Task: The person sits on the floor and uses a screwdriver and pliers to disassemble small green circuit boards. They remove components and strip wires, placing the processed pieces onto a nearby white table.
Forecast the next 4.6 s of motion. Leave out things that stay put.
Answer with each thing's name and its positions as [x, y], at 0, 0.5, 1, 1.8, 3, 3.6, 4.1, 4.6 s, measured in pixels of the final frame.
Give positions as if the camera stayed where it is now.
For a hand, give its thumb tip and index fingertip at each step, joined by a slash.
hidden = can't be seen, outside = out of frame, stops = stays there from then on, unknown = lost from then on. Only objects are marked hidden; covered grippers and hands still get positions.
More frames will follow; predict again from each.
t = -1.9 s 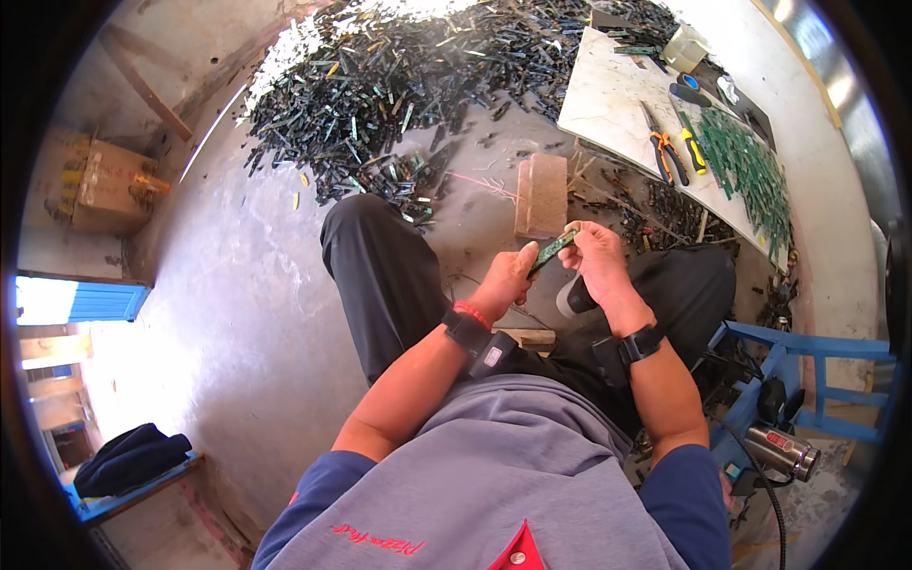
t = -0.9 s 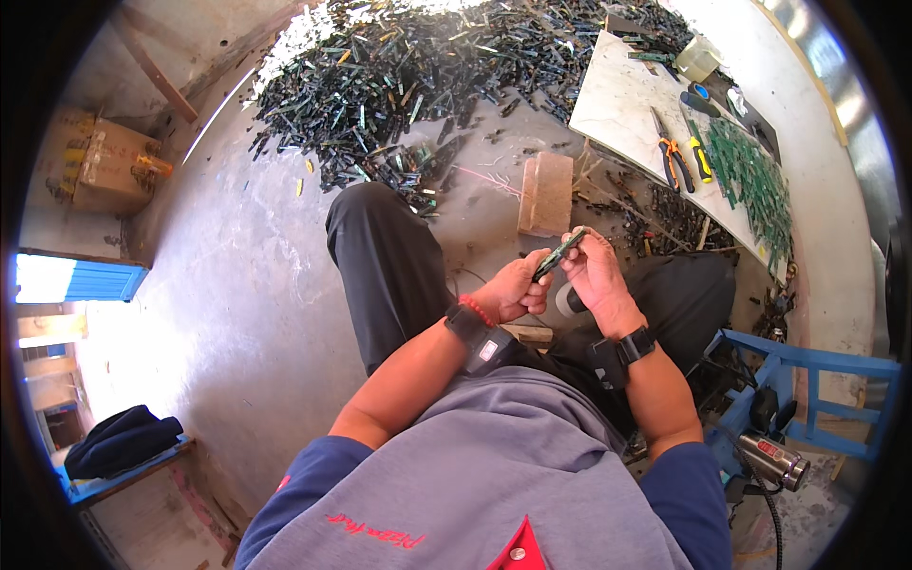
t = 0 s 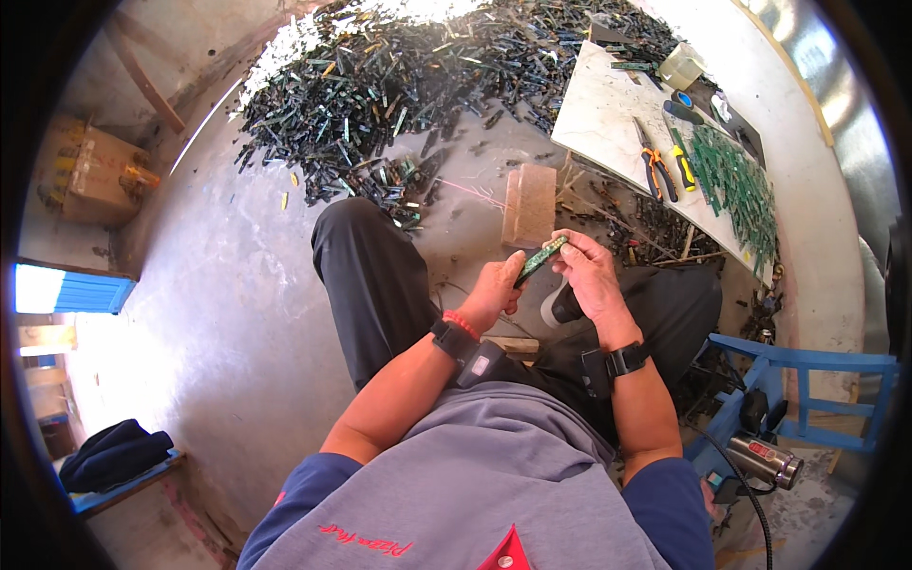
green circuit board in black plastic strip: [540, 259] [543, 266] [540, 262] [539, 258] [538, 257] [526, 264] [514, 270] [514, 269]
left hand: [520, 250]/[520, 286] [525, 259]/[522, 290] [523, 255]/[522, 287] [512, 240]/[521, 279] [507, 226]/[520, 257] [510, 223]/[521, 254] [503, 231]/[509, 262] [501, 229]/[508, 263]
right hand: [564, 245]/[554, 236] [566, 252]/[559, 245] [566, 245]/[559, 242] [570, 246]/[564, 242] [557, 268]/[557, 260] [686, 204]/[690, 199] [686, 169]/[697, 165] [689, 180]/[697, 179]

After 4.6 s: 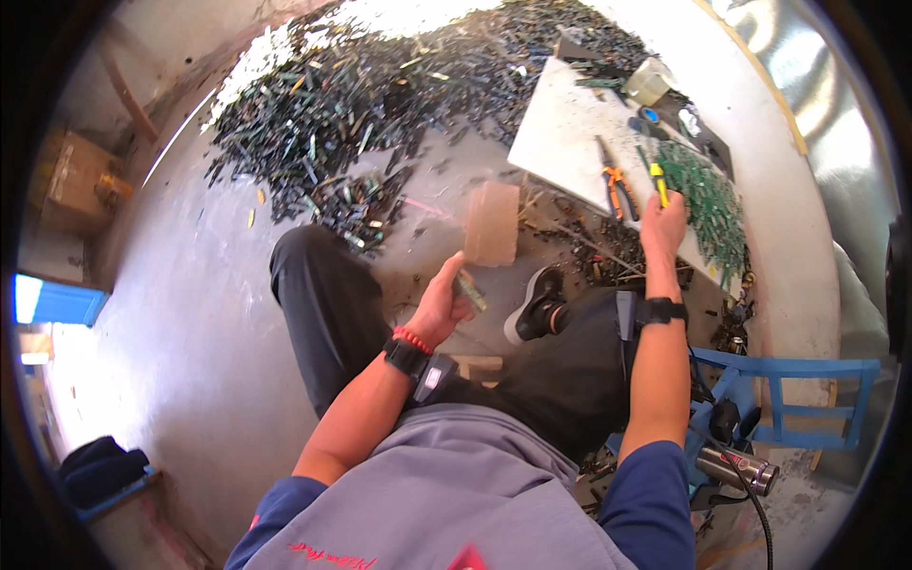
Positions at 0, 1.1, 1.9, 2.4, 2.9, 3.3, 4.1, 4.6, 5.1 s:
yellow and black screwdriver: [657, 172] [542, 348] [523, 337] [530, 334] [522, 339] [515, 336] [513, 333] stops
left hand: [457, 252]/[464, 285] [458, 251]/[467, 274] [468, 254]/[468, 284] [462, 249]/[474, 276] [451, 251]/[461, 275] stops
right hand: [650, 196]/[659, 194] [552, 358]/[558, 341] [531, 347]/[537, 331] [541, 342]/[538, 334] [529, 349]/[531, 333] [525, 347]/[523, 334] [530, 335]/[516, 328] [507, 348]/[513, 327] [522, 340]/[509, 330]

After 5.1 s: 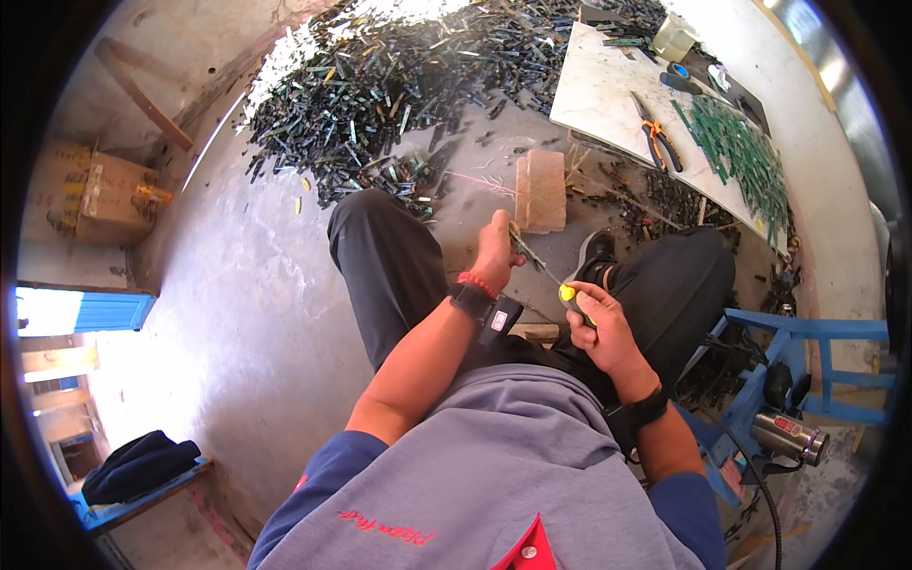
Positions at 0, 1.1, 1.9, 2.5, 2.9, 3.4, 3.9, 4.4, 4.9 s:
green circuit board in black plastic strip: [526, 249] [524, 249] [526, 255] [536, 260] [532, 264] [533, 260] [545, 236] stops
yellow and black screwdriver: [566, 292] [568, 294] [573, 298] [610, 263] [568, 254] [573, 255] [577, 246] stops
left hand: [507, 214]/[515, 231] [504, 218]/[514, 235] [507, 221]/[515, 237] [519, 225]/[524, 242] [517, 228]/[525, 250] [520, 217]/[528, 246] [547, 235]/[549, 263] [554, 245]/[553, 264] [553, 242]/[555, 268]
right hand: [580, 297]/[566, 288] [581, 298]/[568, 292] [586, 302]/[575, 312] [586, 269]/[580, 272] [545, 273]/[542, 263] [551, 271]/[546, 265] [555, 258]/[555, 254] stops

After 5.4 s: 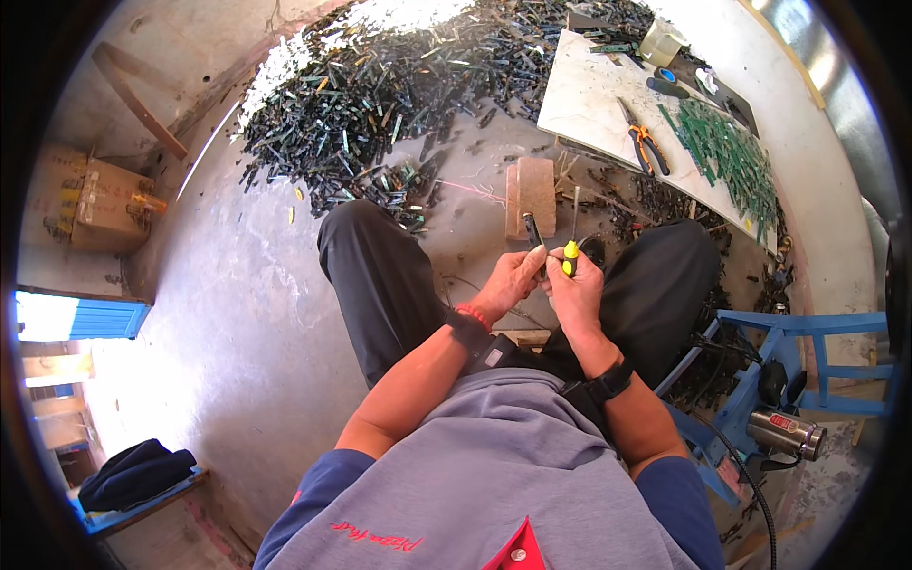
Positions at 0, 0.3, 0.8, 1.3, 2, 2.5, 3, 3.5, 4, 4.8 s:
green circuit board in black plastic strip: [536, 238] [538, 238] [540, 238] [539, 238] [542, 243] [539, 240] [522, 250] [511, 244] [541, 165] [552, 133]
yellow and black screwdriver: [571, 249] [573, 249] [575, 247] [578, 250] [582, 251] [569, 254] [542, 261] [559, 261] [627, 146] [616, 163]
left hand: [543, 248]/[545, 277] [546, 248]/[548, 272] [549, 255]/[549, 273] [548, 258]/[548, 277] [555, 263]/[551, 283] [530, 251]/[531, 279] [520, 249]/[534, 261] [506, 229]/[508, 260] [536, 151]/[539, 184] [547, 125]/[549, 144]
right hand: [550, 257]/[549, 258] [552, 259]/[554, 254] [549, 258]/[552, 256] [551, 264]/[550, 254] [562, 266]/[561, 258] [546, 268]/[552, 259] [529, 277]/[534, 269] [568, 271]/[561, 261] [652, 163]/[638, 150] [631, 168]/[623, 172]

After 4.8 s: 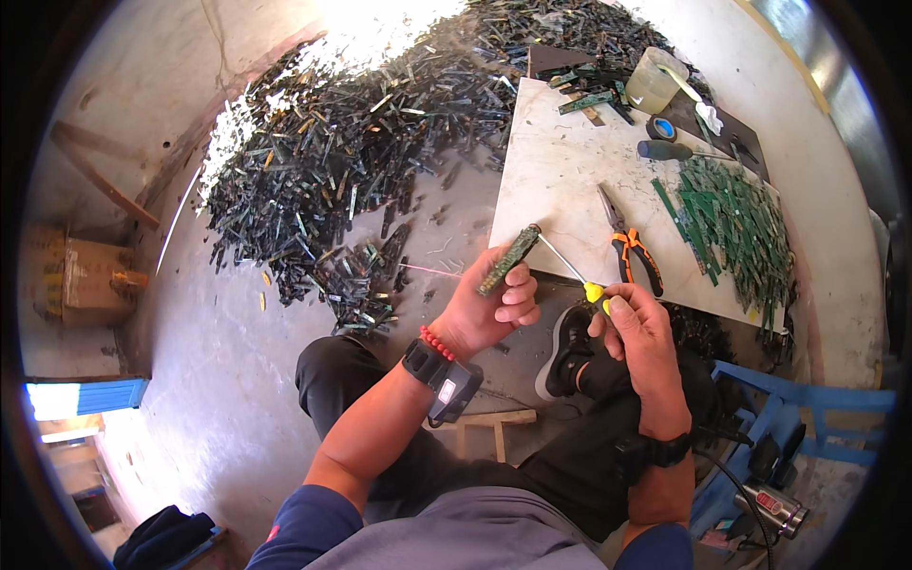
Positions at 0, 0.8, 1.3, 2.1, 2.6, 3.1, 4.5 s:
green circuit board in black plastic strip: [509, 259] [516, 262] [532, 272] [520, 264] [512, 263] [530, 272] [537, 273]
yellow and black screwdriver: [593, 291] [599, 291] [620, 284] [614, 255] [603, 250] [603, 259] [591, 230]
left hand: [503, 244]/[505, 280] [511, 244]/[510, 286] [527, 256]/[528, 304] [514, 248]/[525, 290] [502, 246]/[518, 291] [521, 253]/[530, 298] [529, 255]/[531, 300]
right hand: [611, 301]/[602, 300] [612, 304]/[612, 297] [637, 298]/[636, 282] [637, 257]/[632, 249] [624, 254]/[620, 245] [623, 264]/[623, 252] [605, 225]/[616, 217]

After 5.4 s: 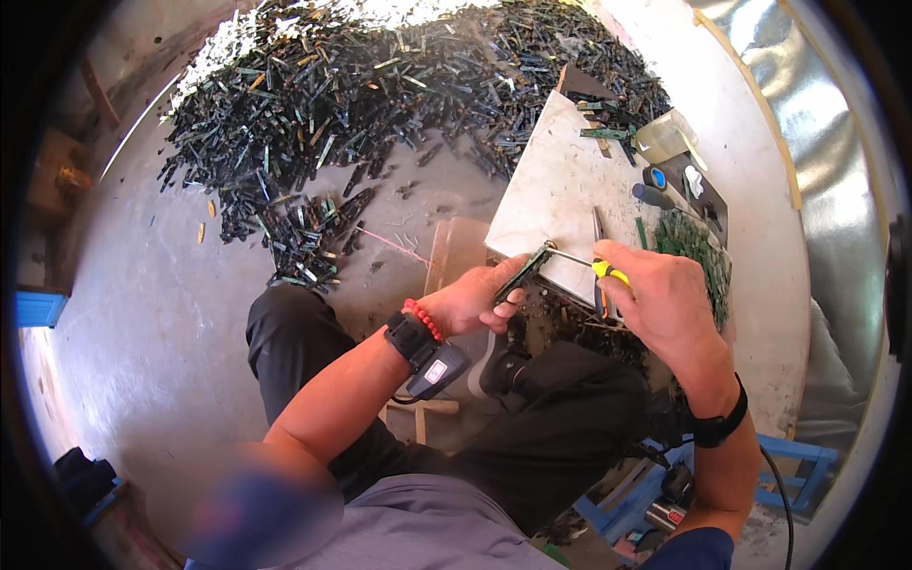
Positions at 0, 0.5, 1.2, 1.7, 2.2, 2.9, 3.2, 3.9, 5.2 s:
left hand: [524, 254]/[516, 295] [525, 251]/[516, 293] [524, 253]/[516, 294] [525, 253]/[517, 298] [527, 258]/[520, 299] [527, 261]/[521, 300] [529, 262]/[525, 301] [533, 265]/[528, 302] [539, 273]/[520, 312]
right hand: [613, 281]/[615, 266] [619, 281]/[605, 280] [620, 287]/[602, 282] [616, 264]/[602, 256] [626, 273]/[611, 271] [629, 277]/[609, 276] [630, 277]/[611, 278] [610, 264]/[604, 261] [608, 288]/[601, 278]

